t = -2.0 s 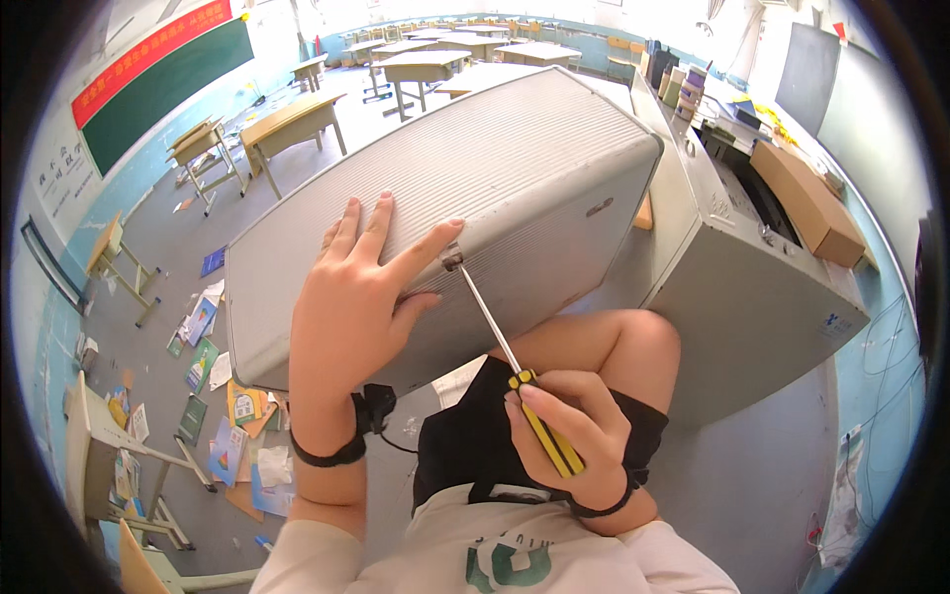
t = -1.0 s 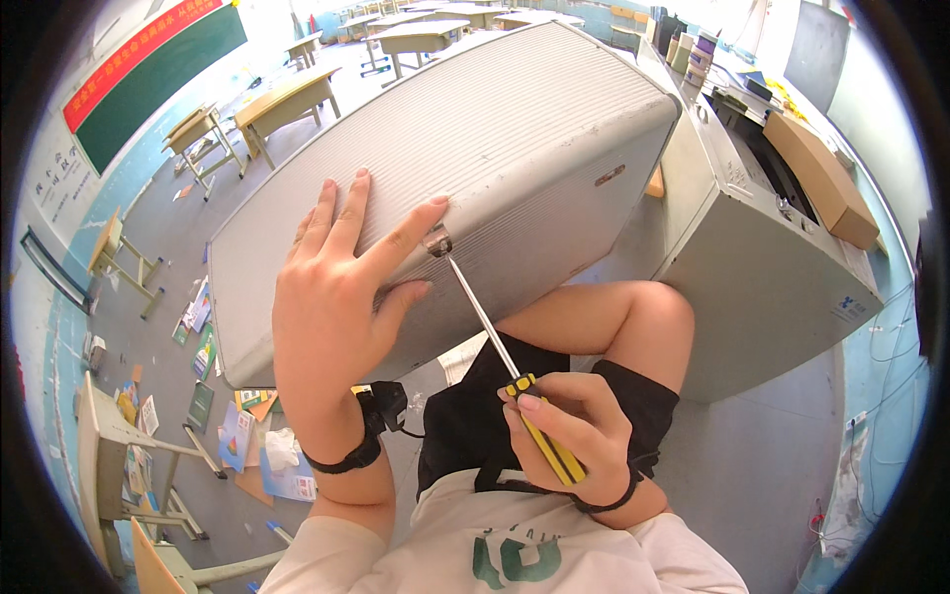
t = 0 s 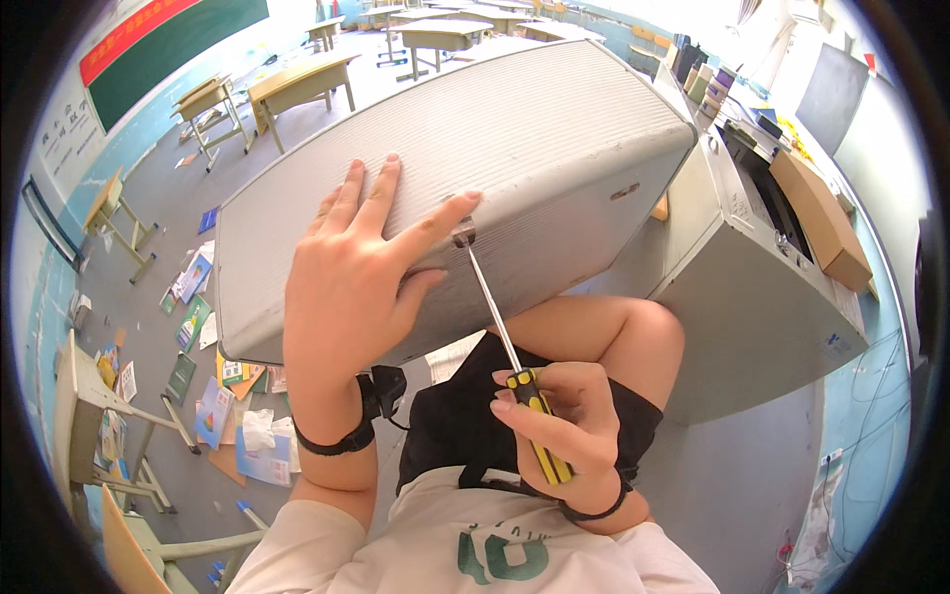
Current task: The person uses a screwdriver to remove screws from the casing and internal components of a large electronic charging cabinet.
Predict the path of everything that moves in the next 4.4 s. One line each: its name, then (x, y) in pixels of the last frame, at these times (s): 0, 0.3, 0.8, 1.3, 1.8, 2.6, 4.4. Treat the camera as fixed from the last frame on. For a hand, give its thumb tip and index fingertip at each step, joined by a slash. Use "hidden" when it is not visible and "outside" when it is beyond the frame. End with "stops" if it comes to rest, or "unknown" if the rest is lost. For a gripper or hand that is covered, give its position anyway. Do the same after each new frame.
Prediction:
yellow and black screwdriver: (521, 377) (537, 374) (537, 380) (531, 373) (547, 367) (540, 371) (553, 366)
left hand: (430, 273)/(464, 195) (456, 291)/(474, 200) (471, 311)/(479, 205) (474, 307)/(480, 199) (472, 304)/(473, 198) (476, 296)/(478, 195) (479, 304)/(482, 200)
right hand: (511, 417)/(491, 406) (529, 409)/(513, 404) (531, 422)/(577, 385) (509, 427)/(532, 407) (542, 421)/(585, 406) (548, 435)/(572, 425) (556, 435)/(591, 399)

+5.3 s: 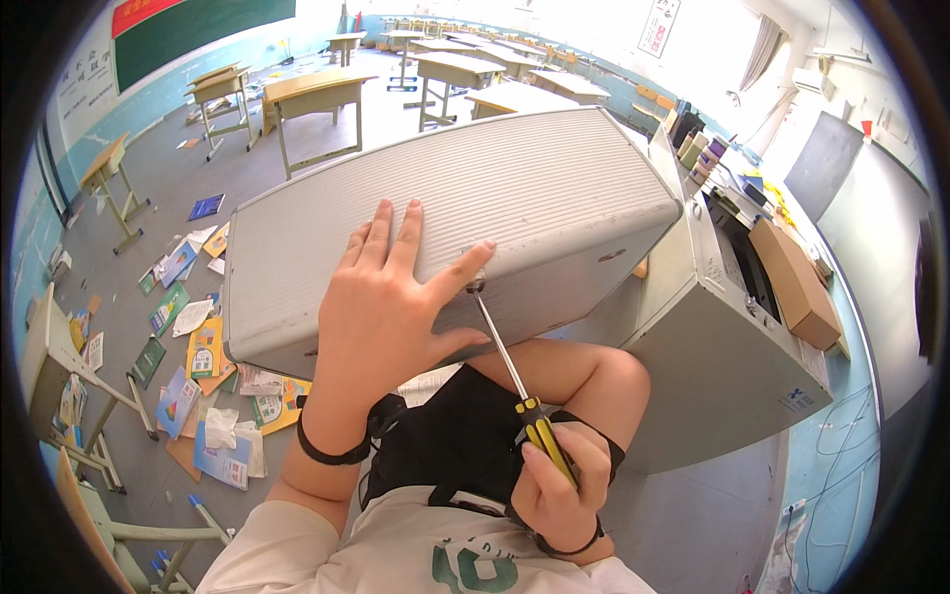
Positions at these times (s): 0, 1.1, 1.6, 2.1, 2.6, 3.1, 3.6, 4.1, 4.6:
yellow and black screwdriver: (525, 401) (528, 400) (543, 397) (542, 397) (542, 394) stops
small metal latch piece: (475, 284) (469, 275) (470, 275) (470, 277) (469, 269) (467, 261) (465, 253) (469, 267) (473, 278)
right hand: (529, 451)/(528, 444) (528, 449)/(515, 444) (539, 443)/(531, 440) (539, 441)/(531, 440) (538, 438)/(532, 437) (540, 435)/(537, 432) stops

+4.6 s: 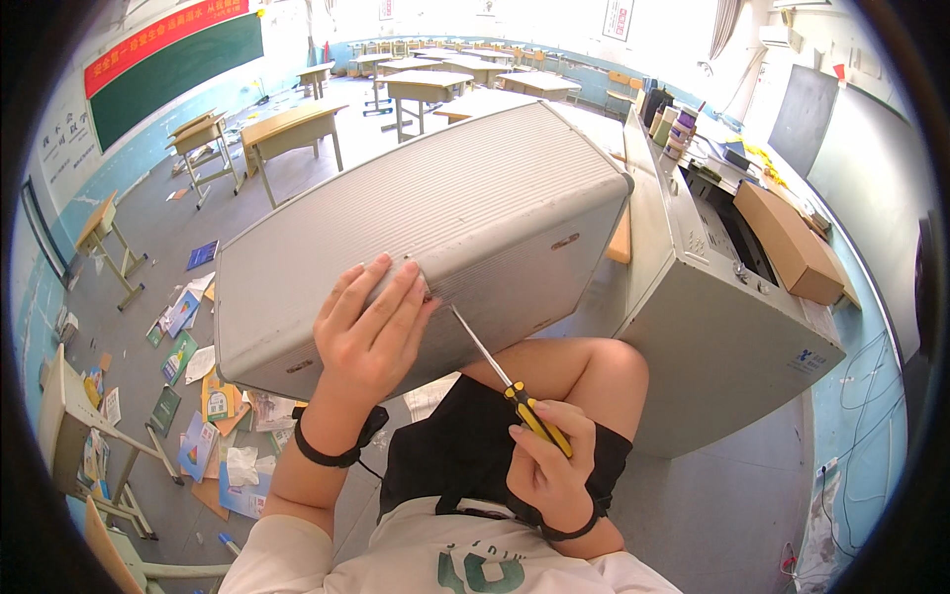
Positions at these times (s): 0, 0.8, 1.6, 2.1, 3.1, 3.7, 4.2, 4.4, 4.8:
silver aluminium case with foam slots: (426, 249) (429, 255) (460, 254) (457, 250) (454, 249) (454, 252) (454, 250) (458, 247) (464, 252)
yellow and black screwdriver: (514, 389) (465, 337) (457, 361) (458, 364) (437, 365) (439, 382) (625, 392) (631, 416) hidden
small metal latch piece: (425, 290) (425, 305) (421, 328) (418, 338) (406, 351) (400, 357) (400, 334) (399, 320) (401, 314)
left hand: (424, 302)/(416, 284) (419, 316)/(414, 303) (413, 326)/(412, 314) (412, 334)/(410, 329) (395, 330)/(393, 350) (386, 336)/(392, 355) (378, 309)/(383, 334) (373, 298)/(377, 322) (378, 293)/(378, 319)
right hand: (521, 430)/(514, 429) (446, 322)/(440, 293) (427, 338)/(428, 319) (430, 351)/(427, 333) (403, 352)/(411, 328) (409, 357)/(415, 340) (616, 390)/(622, 384) (630, 414)/(635, 412) (625, 433)/(628, 431)

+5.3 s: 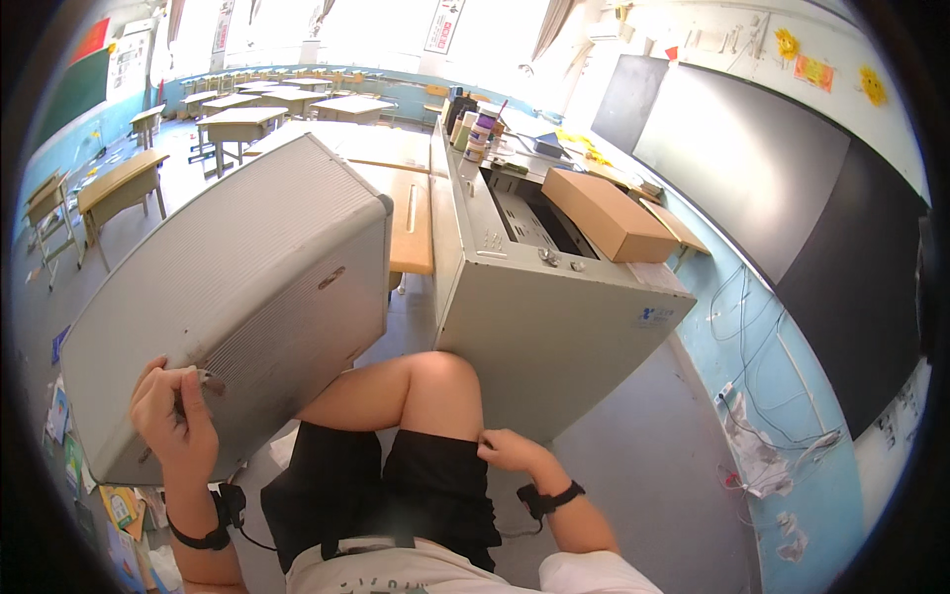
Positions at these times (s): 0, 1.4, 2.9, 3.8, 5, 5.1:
silver aluminium case with foam slots: (230, 304) (211, 319) (214, 303) (197, 317) (173, 336) (176, 345)
yellow and black screwdriver: hidden (527, 423) (524, 216) (518, 219) (319, 376) (321, 345)
small metal latch piece: (211, 382) (224, 387) (226, 395) (239, 408) (261, 371) (259, 325)
left hand: (184, 367)/(194, 391) (200, 366)/(203, 385) (201, 380)/(204, 397) (216, 391)/(216, 404) (264, 425)/(240, 424) (278, 443)/(249, 446)
right hand: (481, 448)/(486, 449) (510, 417)/(513, 415) (520, 225)/(521, 223) (507, 235)/(515, 234) (274, 370)/(265, 357) (282, 326)/(270, 314)

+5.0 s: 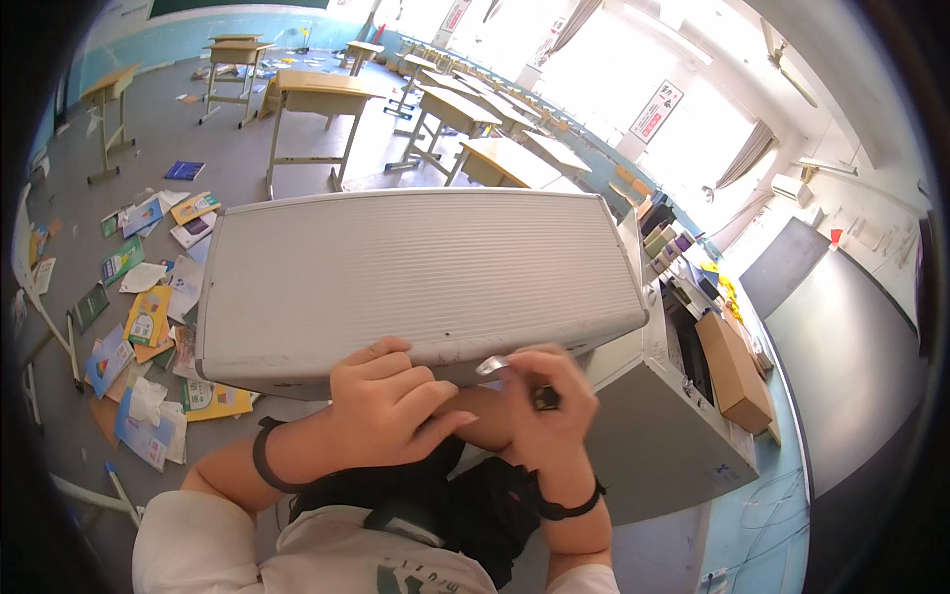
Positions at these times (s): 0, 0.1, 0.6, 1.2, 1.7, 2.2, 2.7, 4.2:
silver aluminium case with foam slots: (420, 285) (415, 293) (427, 361) (419, 404) (424, 411) (441, 424) (472, 428) (522, 455)
yellow and black screwdriver: (546, 398) (573, 379) (569, 241) (567, 508) outside outside outside (716, 414)
small metal latch piece: (491, 365) (524, 333) (546, 238) (533, 498) (522, 590) outside outside (711, 412)
left hand: (465, 408)/(445, 396) (464, 428)/(437, 418) (431, 527)/(404, 515) (352, 562)/(359, 553) (240, 534)/(267, 500) (200, 391)/(215, 346) (194, 411)/(209, 354) (340, 401)/(350, 356)
right hand: (502, 371)/(507, 359) (541, 345)/(546, 333) (561, 247)/(566, 241) (540, 500)/(553, 485) (528, 591)/(529, 582) outside outside (713, 417)/(711, 413)

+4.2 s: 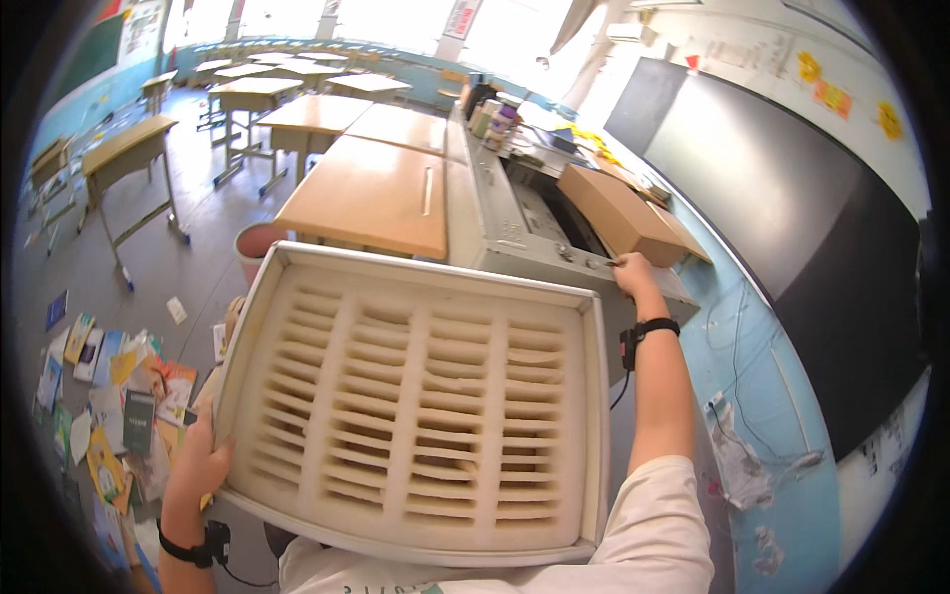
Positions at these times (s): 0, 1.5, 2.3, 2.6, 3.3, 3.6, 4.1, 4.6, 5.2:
silver aluminium case with foam slots: (416, 401) (389, 413) (380, 407) (365, 406) (334, 412) (333, 417) (310, 433) (318, 429) (327, 424)
yellow and black screwdriver: (617, 263) (427, 395) (391, 426) (401, 421) (373, 471) (340, 461) (372, 486) (401, 476) (395, 462)
left hand: (226, 441)/(212, 394) (229, 462)/(212, 413) (228, 464)/(209, 413) (234, 465)/(214, 411) (259, 481)/(223, 415) (267, 484)/(229, 418) stops
right hand: (615, 267)/(612, 264) (420, 389)/(442, 378) (404, 438)/(407, 422) (424, 426)/(428, 411) (401, 486)/(390, 473) (359, 472)/(360, 465) (399, 508)/(385, 505) (432, 496)/(412, 489) (426, 482)/(404, 472)

